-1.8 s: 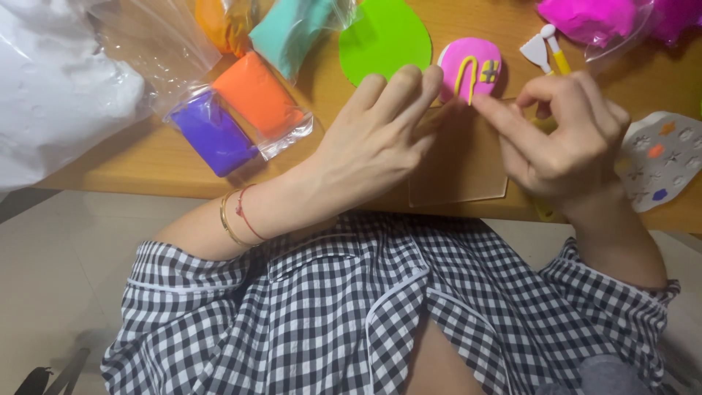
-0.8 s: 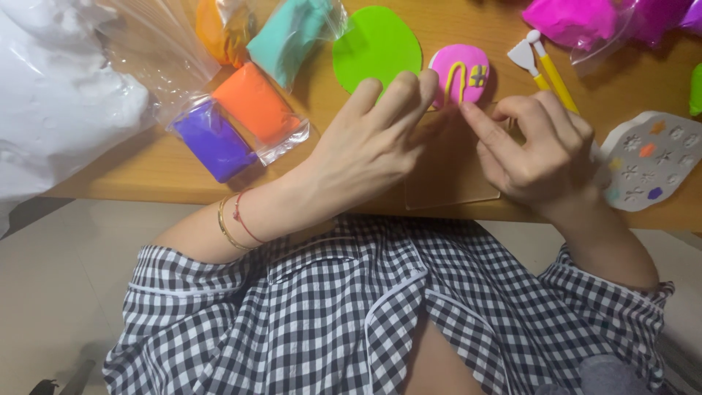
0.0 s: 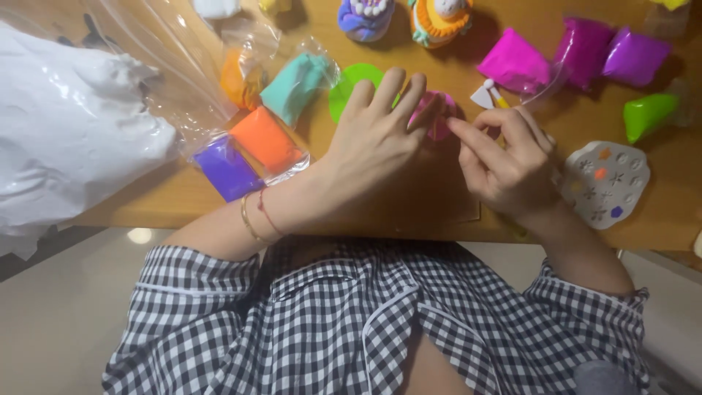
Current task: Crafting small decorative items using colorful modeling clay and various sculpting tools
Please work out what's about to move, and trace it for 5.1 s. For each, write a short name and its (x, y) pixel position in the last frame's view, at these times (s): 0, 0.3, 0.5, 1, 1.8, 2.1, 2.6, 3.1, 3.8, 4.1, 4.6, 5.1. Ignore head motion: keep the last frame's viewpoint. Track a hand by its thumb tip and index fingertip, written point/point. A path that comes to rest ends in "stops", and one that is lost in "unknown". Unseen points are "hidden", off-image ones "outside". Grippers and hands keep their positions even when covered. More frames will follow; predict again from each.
left hand: (413, 132)/(427, 92) (407, 144)/(414, 113) (414, 151)/(418, 123) (416, 151)/(409, 114) (407, 165)/(406, 121) (412, 174)/(417, 119) (393, 172)/(415, 129) (406, 178)/(423, 127) (396, 168)/(422, 125) (394, 167)/(429, 126) (390, 171)/(419, 127) (390, 172)/(419, 127)
right hand: (471, 136)/(455, 120) (456, 140)/(447, 119) (451, 140)/(441, 116) (450, 131)/(434, 98) (454, 149)/(434, 117) (455, 157)/(437, 130) (454, 166)/(432, 137) (450, 150)/(435, 114) (444, 142)/(428, 101) (442, 143)/(427, 101) (440, 144)/(422, 106) (440, 150)/(419, 116)

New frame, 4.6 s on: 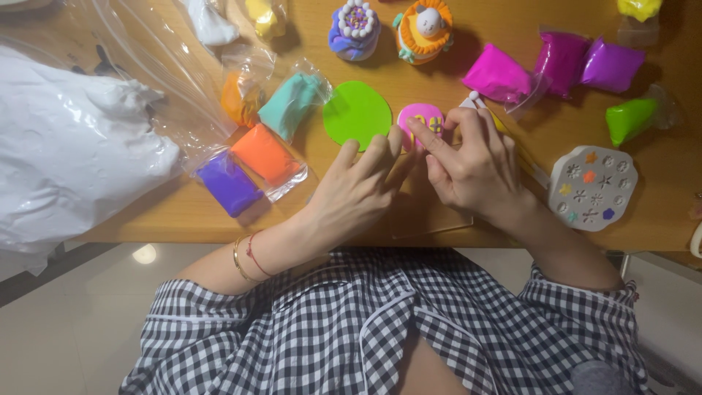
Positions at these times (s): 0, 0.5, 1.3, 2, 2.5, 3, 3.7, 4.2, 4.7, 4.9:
left hand: (385, 183)/(410, 139) (385, 184)/(410, 140) (383, 182)/(407, 137) (380, 183)/(406, 140) (382, 186)/(408, 143) (382, 185)/(409, 144) (410, 181)/(409, 120) stops
right hand: (432, 155)/(413, 121) (432, 161)/(410, 130) (443, 167)/(428, 135) (444, 179)/(424, 148) (446, 179)/(425, 150) (445, 182)/(426, 152) (440, 160)/(427, 129) (439, 153)/(425, 114) (439, 158)/(426, 120) (442, 161)/(427, 124)

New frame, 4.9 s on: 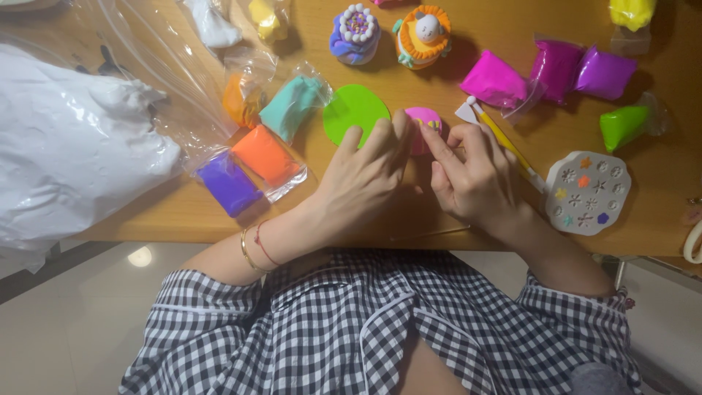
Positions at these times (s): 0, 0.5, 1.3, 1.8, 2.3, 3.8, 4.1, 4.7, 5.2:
bag of bright pink clay: (496, 82) (496, 82) (496, 82) (496, 82) (496, 82) (496, 82) (496, 82) (496, 82) (523, 112)
left hand: (411, 185)/(404, 121) (404, 189)/(404, 129) (391, 188)/(404, 139) (384, 188)/(405, 144) (385, 207)/(412, 169) (258, 254)/(250, 247) (261, 279)/(256, 257) (316, 254)/(307, 237) (346, 242)/(340, 226)
right hand: (440, 164)/(424, 127) (436, 174)/(422, 139) (438, 181)/(420, 146) (440, 184)/(423, 150) (467, 196)/(455, 165) (626, 171)/(637, 162) outside (542, 101)/(529, 76) (571, 106)/(579, 108)

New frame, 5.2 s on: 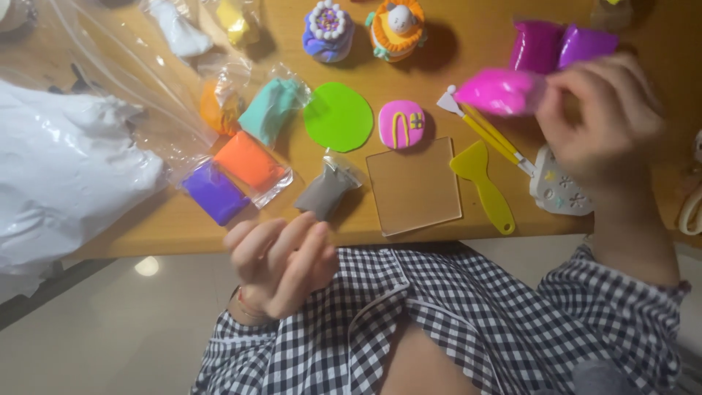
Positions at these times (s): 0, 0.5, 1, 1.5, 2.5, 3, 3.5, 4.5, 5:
bag of bright pink clay: (501, 92) (566, 19) outside outside outside outside outside hidden hidden
bag of bright orange clay: (251, 163) (251, 163) (251, 163) (259, 165) (382, 240) (383, 244) (417, 216) (402, 224) (413, 230)
left hand: (325, 240)/(318, 224) (283, 289)/(279, 276) (290, 221)/(280, 213) (277, 187)/(255, 141) (376, 263)/(379, 219) (376, 271)/(384, 225) (411, 272)/(402, 268) (416, 262)/(418, 230) (412, 241)/(406, 196)
right hand: (551, 82)/(559, 84) (618, 91)/(611, 75) (483, 165)/(492, 159) (485, 183)/(485, 170) (422, 237)/(421, 238) (423, 234)/(419, 247) (415, 259)/(430, 258) (428, 269)/(441, 255) (516, 146)/(521, 133)

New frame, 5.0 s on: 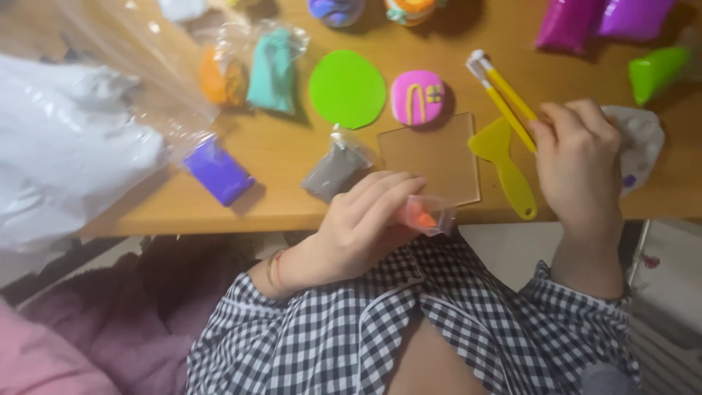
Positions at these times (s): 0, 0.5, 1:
bag of bright orange clay: (421, 215) (417, 214) (412, 225)
yellow ball-tipped sculpting tool: (520, 105) (603, 239) (558, 226)
left hand: (421, 227)/(414, 178) (438, 237)/(422, 177) (433, 254)/(422, 191)
right hand: (538, 125)/(544, 110) (584, 248)/(606, 223) (507, 235)/(528, 214)

